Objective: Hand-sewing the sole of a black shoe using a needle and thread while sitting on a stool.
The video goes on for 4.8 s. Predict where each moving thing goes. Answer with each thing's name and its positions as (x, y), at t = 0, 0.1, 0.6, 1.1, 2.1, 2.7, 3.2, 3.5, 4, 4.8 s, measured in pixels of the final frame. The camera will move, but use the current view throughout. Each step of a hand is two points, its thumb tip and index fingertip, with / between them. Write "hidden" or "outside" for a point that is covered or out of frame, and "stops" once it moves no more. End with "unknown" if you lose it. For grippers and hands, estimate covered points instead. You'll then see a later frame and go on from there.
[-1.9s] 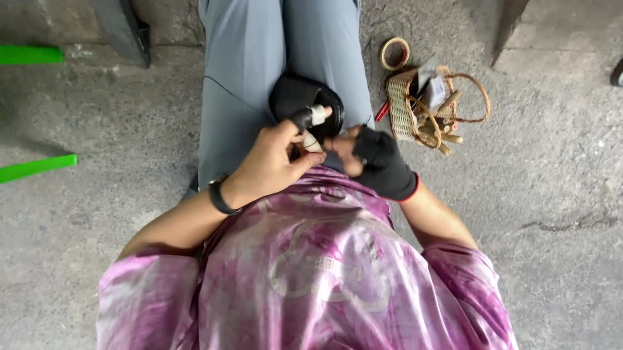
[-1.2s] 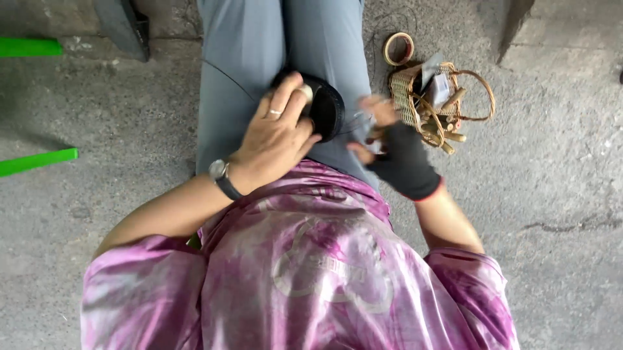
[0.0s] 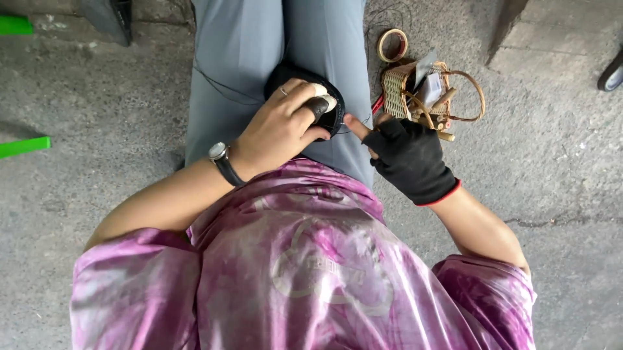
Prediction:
wooden-handled sewing awl: (354, 132) (356, 132) (350, 127) (347, 131) (341, 138) (353, 131) (365, 146) (360, 151) (521, 131) (358, 135)
black thread: (229, 90) (229, 90) (223, 92) (230, 99) (219, 102) (225, 101) (232, 110) (227, 110) (232, 88) (229, 78)
left hand: (332, 137)/(315, 115) (337, 136)/(315, 114) (334, 144)/(309, 148) (330, 138)/(309, 145) (306, 131)/(299, 99) (328, 138)/(325, 98) (347, 137)/(327, 130) (338, 154)/(323, 139) (173, 59)/(165, 30) (337, 137)/(319, 104)
right hand: (373, 140)/(348, 117) (376, 140)/(348, 116) (353, 144)/(349, 117) (346, 140)/(344, 123) (349, 150)/(327, 117) (360, 151)/(341, 128) (351, 148)/(353, 137) (340, 153)/(335, 149) (561, 119)/(544, 121) (348, 136)/(340, 116)

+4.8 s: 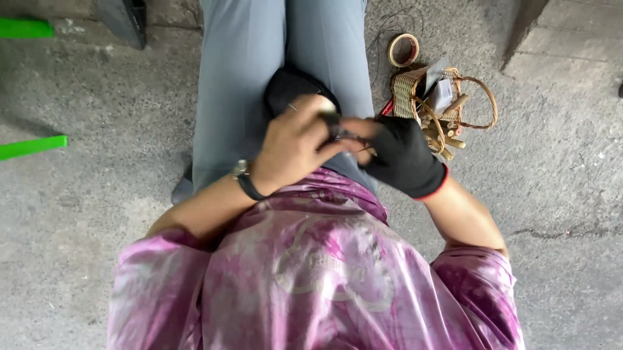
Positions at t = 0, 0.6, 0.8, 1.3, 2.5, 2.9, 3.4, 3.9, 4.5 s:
black slide sandal: (298, 93) (302, 97) (303, 95) (303, 101) (303, 100) (303, 100) (308, 102) (284, 107) (284, 107)
wooden-handled sewing awl: (360, 142) (355, 134) (354, 133) (350, 129) (361, 140) (370, 139) (387, 149) (361, 154) (332, 147)
left hand: (339, 144)/(321, 110) (334, 136)/(311, 127) (339, 135)/(315, 118) (323, 135)/(307, 140) (339, 150)/(317, 139) (332, 149)/(317, 141) (325, 143)/(304, 122) (324, 161)/(314, 139) (321, 163)/(331, 123)
right hand: (350, 143)/(342, 123) (379, 137)/(345, 121) (370, 143)/(344, 120) (348, 142)/(350, 122) (334, 141)/(338, 130) (352, 132)/(347, 131) (384, 151)/(378, 157) (340, 150)/(339, 142) (322, 139)/(318, 133)

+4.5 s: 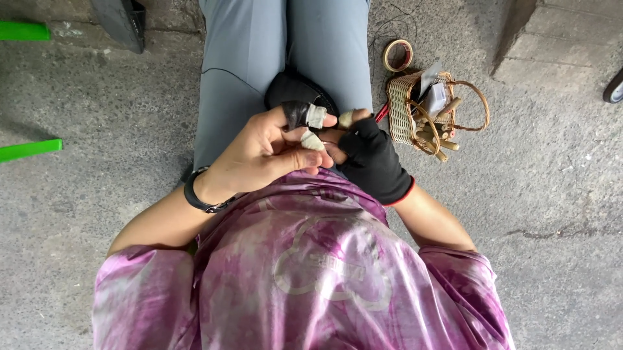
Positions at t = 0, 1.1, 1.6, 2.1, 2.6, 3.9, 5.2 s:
black slide sandal: (298, 93) (298, 93) (298, 93) (300, 102) (299, 109) (289, 93) (299, 107)
wooden-handled sewing awl: (333, 146) hidden (352, 150) (352, 152) (346, 131) (321, 142) (329, 145)
black thread: (237, 78) (236, 79) (348, 113) (355, 113) (239, 76) (216, 90) hidden
left hand: (325, 160)/(334, 121) (132, 55)/(109, 25) (313, 136)/(324, 139) (332, 149)/(302, 129) (159, 73)/(139, 61) (322, 154)/(306, 132) (307, 165)/(310, 158)
right hand: (324, 138)/(319, 132) (569, 101)/(550, 92) (351, 132)/(337, 118) (345, 135)/(334, 120) (371, 136)/(344, 122) (338, 154)/(328, 142) (330, 155)/(332, 139)

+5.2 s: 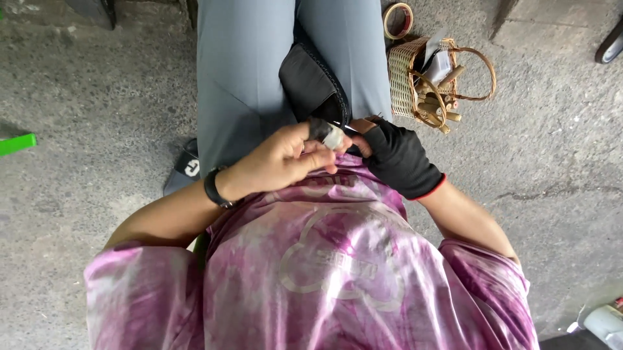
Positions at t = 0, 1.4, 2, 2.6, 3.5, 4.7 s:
wooden-handled sewing awl: (350, 129) (456, 169) (368, 142) (393, 143) (343, 128) (361, 161)
black thread: hidden (267, 76) (350, 139) (306, 122) (237, 96) (247, 103)
left hand: (338, 155)/(339, 147) (231, 55)/(236, 70) (337, 136)/(331, 134) (282, 79)/(255, 82) (336, 144)/(324, 118) (334, 150)/(318, 140)
right hand: (352, 140)/(354, 122) (474, 151)/(476, 156) (359, 126)/(355, 108) (372, 152)/(369, 129) (343, 140)/(358, 129) (352, 165)/(350, 158)

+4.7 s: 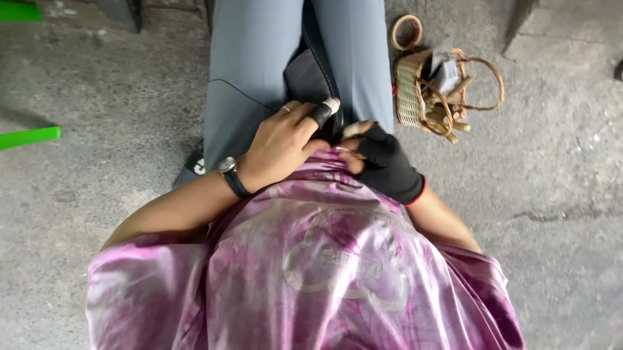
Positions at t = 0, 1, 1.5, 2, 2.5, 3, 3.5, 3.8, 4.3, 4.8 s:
wooden-handled sewing awl: (350, 152) (413, 139) (361, 146) (354, 141) (345, 135) (339, 130) (351, 139) (360, 146) (353, 140) hidden
black thread: (245, 94) (372, 111) (365, 109) (308, 94) (243, 78) (240, 77) (249, 78) (254, 82) (257, 98) hidden
left hand: (326, 142)/(310, 131) (297, 121)/(297, 109) (330, 146)/(309, 132) (212, 52)/(204, 55) (328, 144)/(313, 124) (333, 153)/(309, 137) (333, 137)/(328, 121) (336, 141)/(320, 130) (328, 152)/(312, 135) (302, 117)/(291, 115)
right hand: (341, 155)/(340, 147) (420, 134)/(418, 109) (337, 135)/(331, 130) (373, 150)/(351, 130) (369, 145)/(343, 125) (350, 147)/(344, 122) (369, 147)/(354, 129) (354, 152)/(351, 140) (338, 144)/(343, 138) (394, 137)/(393, 139)

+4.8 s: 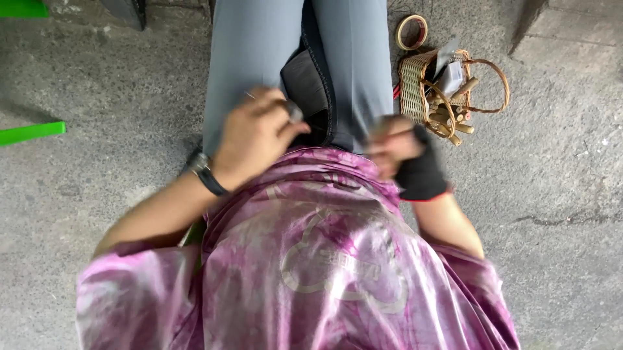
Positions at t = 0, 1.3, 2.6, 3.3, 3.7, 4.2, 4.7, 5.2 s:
black slide sandal: (310, 82) (310, 82) (308, 76) (295, 77) (295, 77) (302, 76) (297, 74) (297, 72)
wooden-handled sewing awl: hidden (355, 140) (341, 129) (355, 137) (364, 142) stops
black thread: hidden hidden (247, 71) (227, 71) (215, 61) stops
left hand: (300, 119)/(288, 116) (337, 147)/(322, 130) (333, 141)/(315, 114) (314, 130)/(313, 140) (329, 143)/(308, 123) (345, 157)/(327, 114) (340, 156)/(321, 119) (340, 157)/(318, 120)
right hand: (391, 140)/(390, 142) (341, 140)/(337, 131) (354, 145)/(341, 127) (349, 143)/(347, 123) (358, 147)/(359, 128) (379, 140)/(356, 129) (365, 142)/(354, 130) (362, 147)/(353, 131)

